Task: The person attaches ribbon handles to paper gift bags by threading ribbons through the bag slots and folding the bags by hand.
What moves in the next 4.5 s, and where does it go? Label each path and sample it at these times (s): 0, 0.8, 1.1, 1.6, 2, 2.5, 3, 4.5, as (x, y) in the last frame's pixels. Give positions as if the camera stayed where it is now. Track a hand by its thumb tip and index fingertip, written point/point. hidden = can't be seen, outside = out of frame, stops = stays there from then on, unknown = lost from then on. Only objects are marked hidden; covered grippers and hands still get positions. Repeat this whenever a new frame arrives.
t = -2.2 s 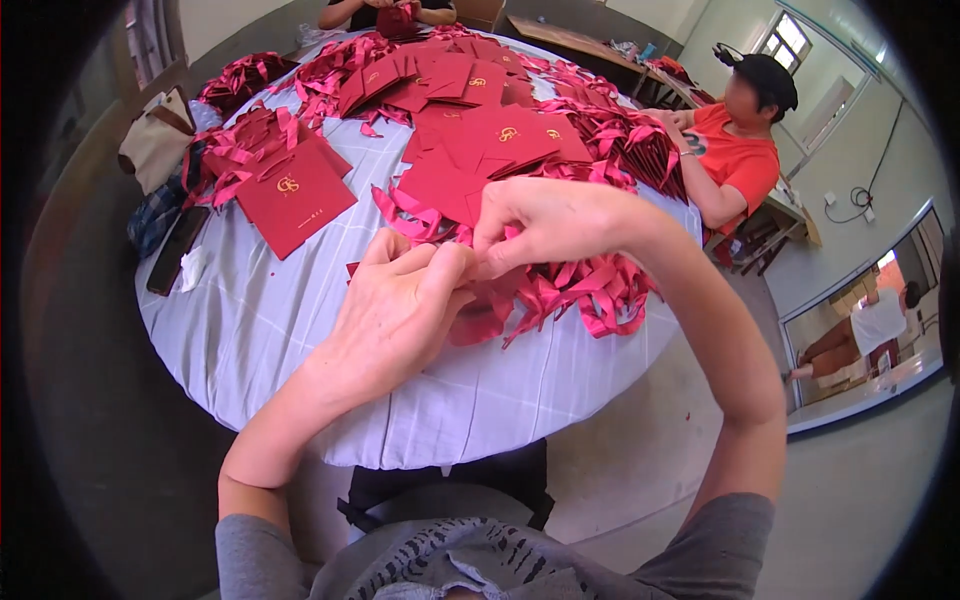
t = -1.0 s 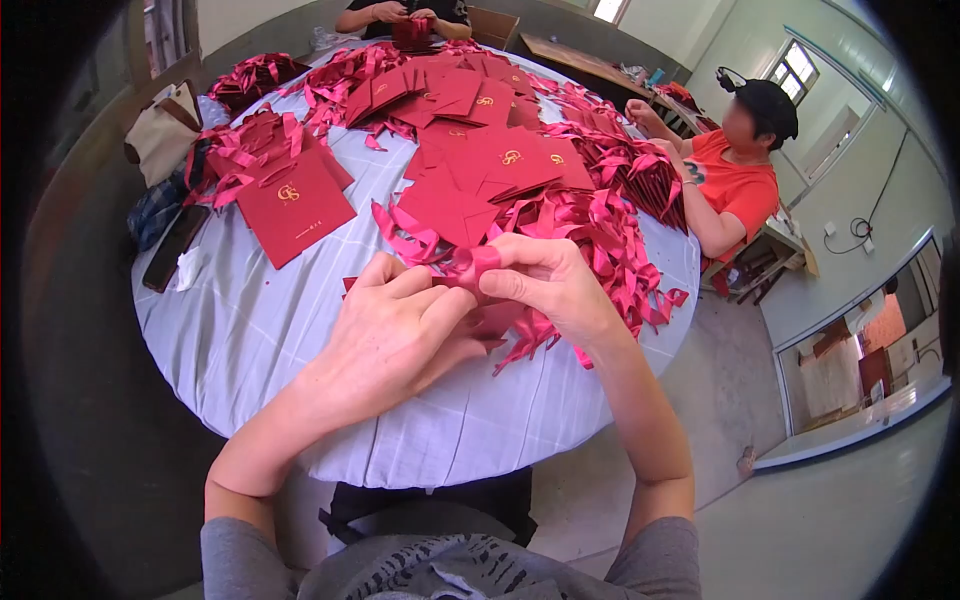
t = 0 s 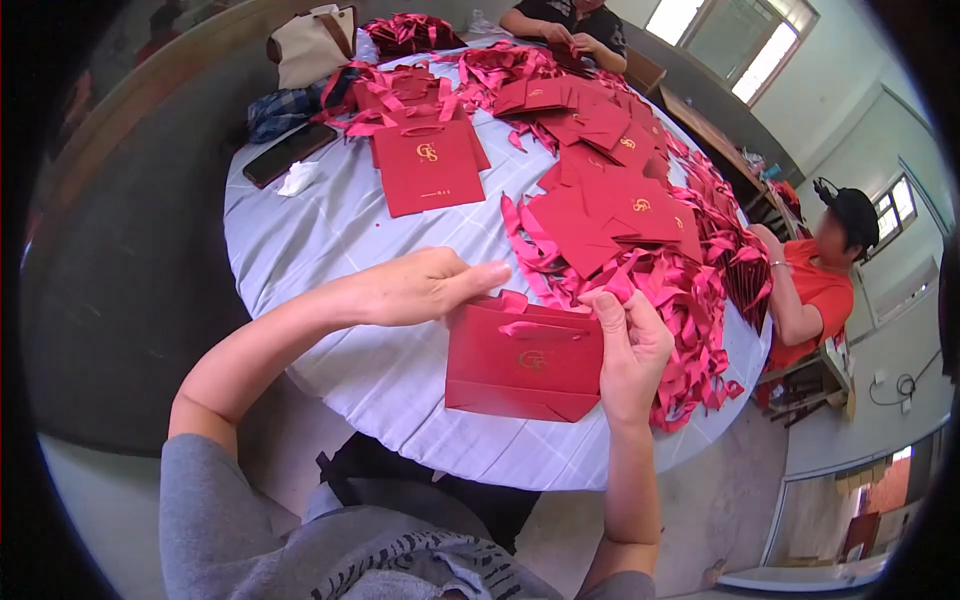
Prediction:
red paper gift bag with gold logo: (525, 360) (487, 388) (450, 412) (457, 414) (455, 418) (463, 431) (457, 420) (452, 416)
pink satin ribbon: (537, 325) (517, 332) (465, 355) (466, 364) (456, 363) (443, 363) (453, 368) (442, 335)
left hand: (510, 274)/(469, 315) (511, 280)/(498, 303) (454, 318)/(447, 312) (458, 488)/(491, 407) (457, 491)/(491, 406) (439, 494)/(475, 410) (454, 494)/(486, 410) (455, 501)/(493, 410)
right hand: (603, 294)/(587, 299) (570, 306)/(575, 276) (512, 323)/(520, 300) (514, 333)/(540, 314) (489, 369)/(488, 357) (464, 364)/(476, 359) (467, 346)/(475, 346) (439, 307)/(451, 288)

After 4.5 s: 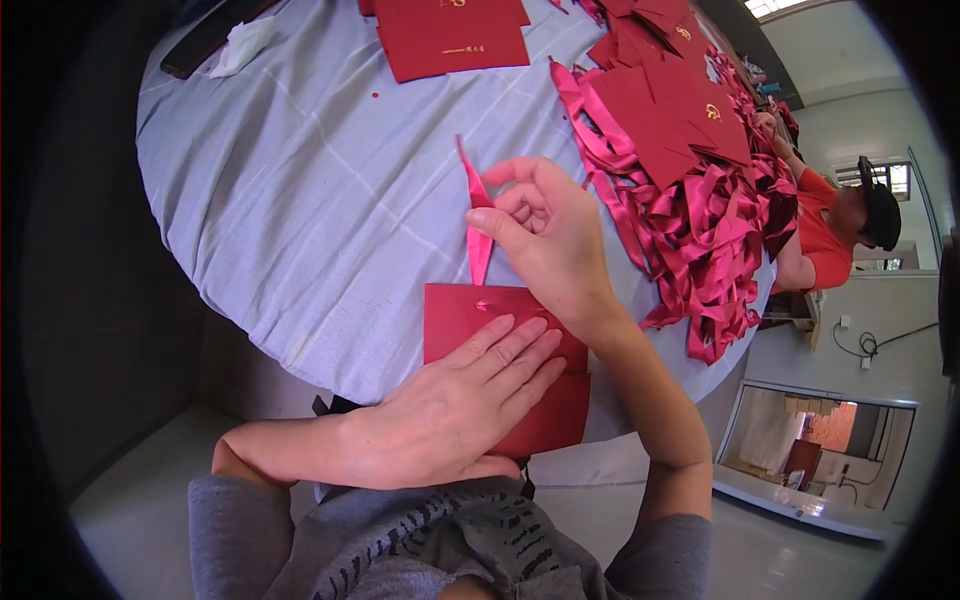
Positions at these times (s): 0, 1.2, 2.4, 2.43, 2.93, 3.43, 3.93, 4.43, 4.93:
red paper gift bag with gold logo: (504, 367) (543, 342) (605, 276) (610, 273) (597, 262) (520, 108) (508, 113) (585, 121) (602, 140)
pink satin ribbon: (480, 255) (631, 208) (684, 221) (685, 223) (574, 170) outside (547, 7) (651, 22) (666, 54)
pink satin ribbon: hidden hidden hidden hidden hidden (609, 122) (694, 155) (598, 256) (597, 239)
left hand: (520, 474)/(559, 360) (534, 481)/(503, 242) (536, 241)/(633, 229) (540, 245)/(628, 231) (509, 276)/(557, 256) (419, 43)/(408, 43) (429, 60)/(420, 53) (525, 60)/(521, 39) (548, 84)/(551, 58)
right hand: (476, 214)/(491, 187) (610, 290)/(583, 269) (668, 306)/(679, 266) (653, 310)/(674, 273) (633, 319)/(642, 302) (620, 116)/(626, 109) (753, 128)/(741, 111) (611, 330)/(605, 306) (578, 298)/(582, 295)

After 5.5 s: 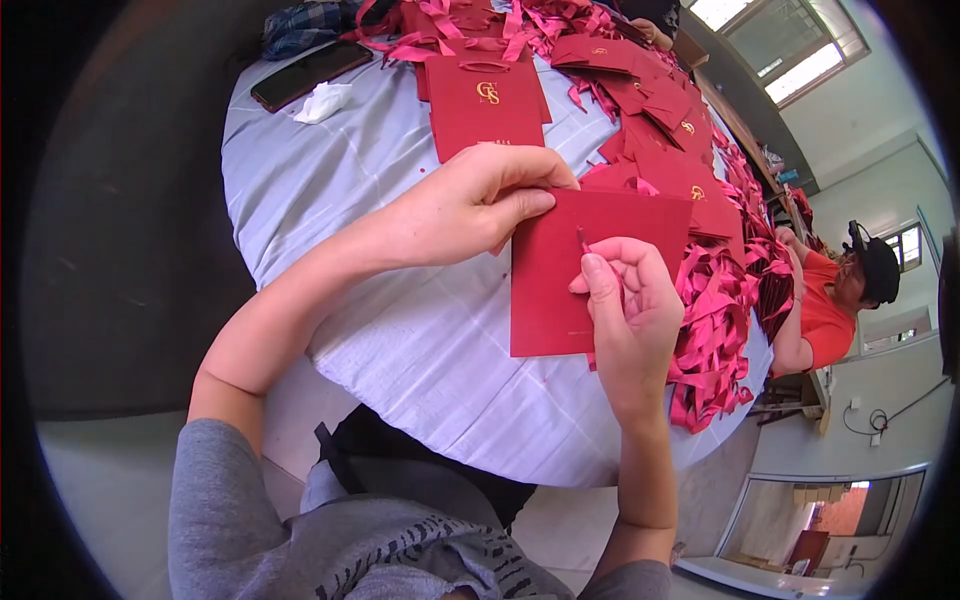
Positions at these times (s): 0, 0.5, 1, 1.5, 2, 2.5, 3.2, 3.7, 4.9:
red paper gift bag with gold logo: (578, 273) (589, 283) (587, 276) (630, 259) (597, 301) (605, 312) (641, 306) (637, 302) (594, 246)
pink satin ribbon: (642, 186) (652, 196) (660, 197) (668, 209) (600, 229) (602, 229) (636, 241) (599, 233) (657, 205)
pink satin ribbon: (615, 297) (623, 296) (628, 297) (611, 310) (638, 323) (617, 336) (622, 334) (629, 242) (579, 301)
left hand: (551, 201)/(569, 202) (559, 222)/(577, 220) (562, 231)/(583, 219) (578, 267)/(598, 242) (581, 309)/(623, 288) (583, 307)/(615, 284) (600, 314)/(625, 293) (593, 304)/(627, 285) (557, 231)/(574, 210)
right hand: (589, 260)/(595, 257) (591, 260)/(604, 263) (598, 264)/(612, 263) (603, 277)/(615, 279) (614, 306)/(641, 294) (631, 269)/(623, 281) (639, 197)/(623, 211) (661, 113)/(645, 124) (601, 376)/(598, 366)

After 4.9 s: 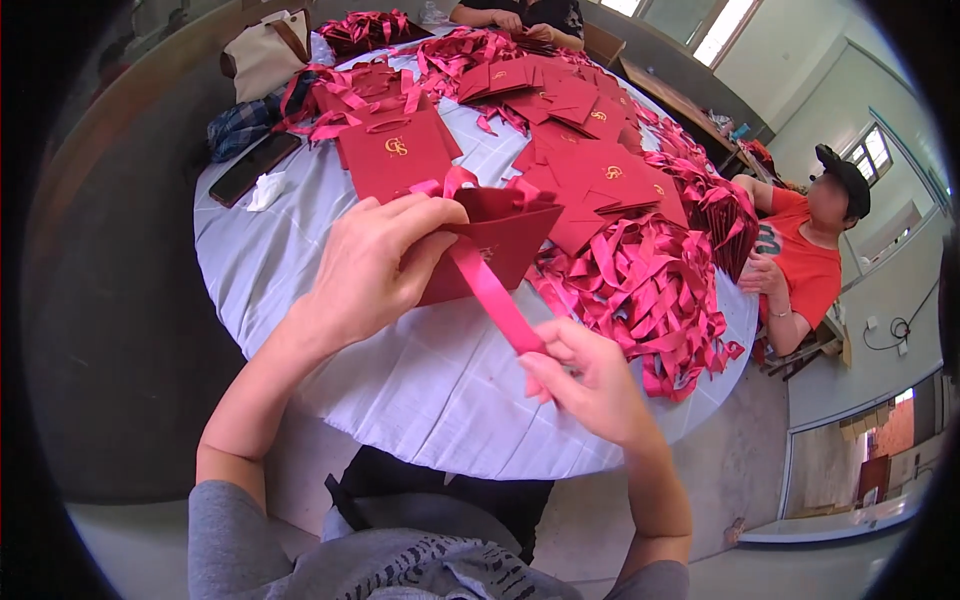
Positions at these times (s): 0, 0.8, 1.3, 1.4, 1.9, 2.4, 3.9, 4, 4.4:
red paper gift bag with gold logo: (480, 244) (483, 260) (483, 266) (481, 267) (480, 271) (481, 265) (530, 294) stops
pink satin ribbon: (492, 297) (580, 288) (496, 293) (493, 291) (498, 299) (498, 331) (532, 348) (530, 343) (538, 302)
left hand: (445, 242)/(452, 220) (502, 216)/(509, 195) (504, 215)/(515, 198) (506, 214)/(515, 201) (506, 225)/(519, 207) (484, 226)/(502, 210) (520, 278)/(535, 260) (517, 276)/(531, 260) (512, 277)/(527, 260)
right hand: (532, 359)/(530, 351) (680, 324)/(689, 307) (543, 256)/(529, 264) (542, 250)/(527, 259) (532, 249)/(528, 267) (524, 244)/(524, 262) (555, 250)/(552, 262) (557, 245)/(544, 256) (572, 188)/(559, 197)

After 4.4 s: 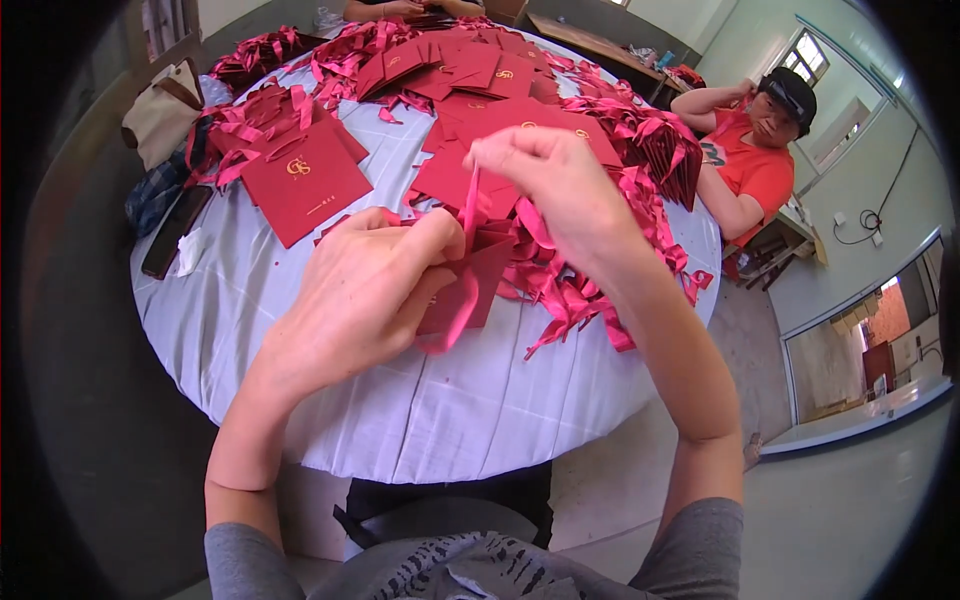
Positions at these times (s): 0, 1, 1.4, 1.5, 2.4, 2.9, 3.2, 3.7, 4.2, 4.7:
red paper gift bag with gold logo: (450, 288) (457, 278) (463, 282) (464, 281) (464, 289) (460, 298) (462, 286) (450, 290) (410, 292) (429, 309)
pink satin ribbon: (465, 292) (483, 202) (473, 191) (490, 178) (506, 195) (501, 192) (491, 187) (471, 228) (423, 258) (440, 247)
left hand: (428, 275)/(436, 254) (451, 284)/(439, 267) (446, 291)/(441, 271) (445, 291)/(440, 272) (452, 288)/(439, 273) (448, 298)/(439, 284) (449, 287)/(440, 274) (445, 280)/(449, 260) (378, 264)/(342, 241) (429, 272)/(419, 191)
right hand: (470, 161)/(459, 175) (528, 182)/(469, 191) (460, 213)/(441, 212) (465, 193)/(450, 194) (562, 139)/(552, 114) (548, 132)/(541, 112) (569, 143)/(525, 127) (496, 208)/(483, 188) (472, 214)/(457, 219) (438, 213)/(442, 218)

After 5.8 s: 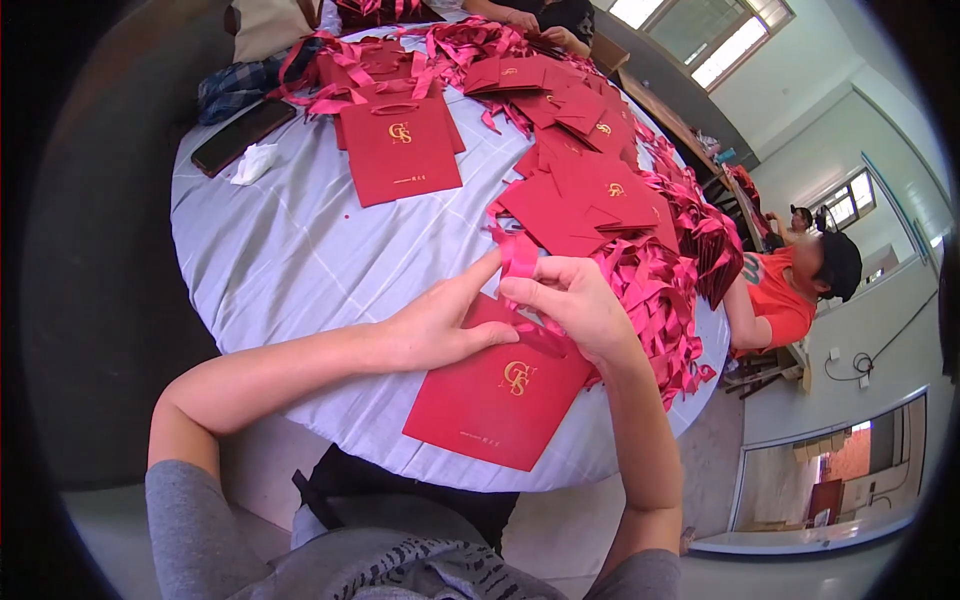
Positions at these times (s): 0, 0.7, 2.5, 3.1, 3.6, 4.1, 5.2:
red paper gift bag with gold logo: (502, 382) (498, 399) (474, 404) (483, 405) (487, 407) (478, 399) (500, 382)
pink satin ribbon: (533, 327) (522, 340) (491, 356) (500, 353) (540, 347) (498, 347) (513, 330)
left hand: (517, 336)/(519, 250) (511, 344)/(497, 302) (493, 448)/(526, 422) (494, 449)/(527, 420) (503, 384)/(537, 360) (484, 362)/(497, 336) (477, 321)/(492, 274)
right hand: (509, 275)/(502, 287) (534, 243)/(545, 241) (473, 298)/(486, 302) (508, 263)/(511, 265) (567, 362)/(555, 332) (641, 337)/(650, 323) (583, 312)/(572, 335)

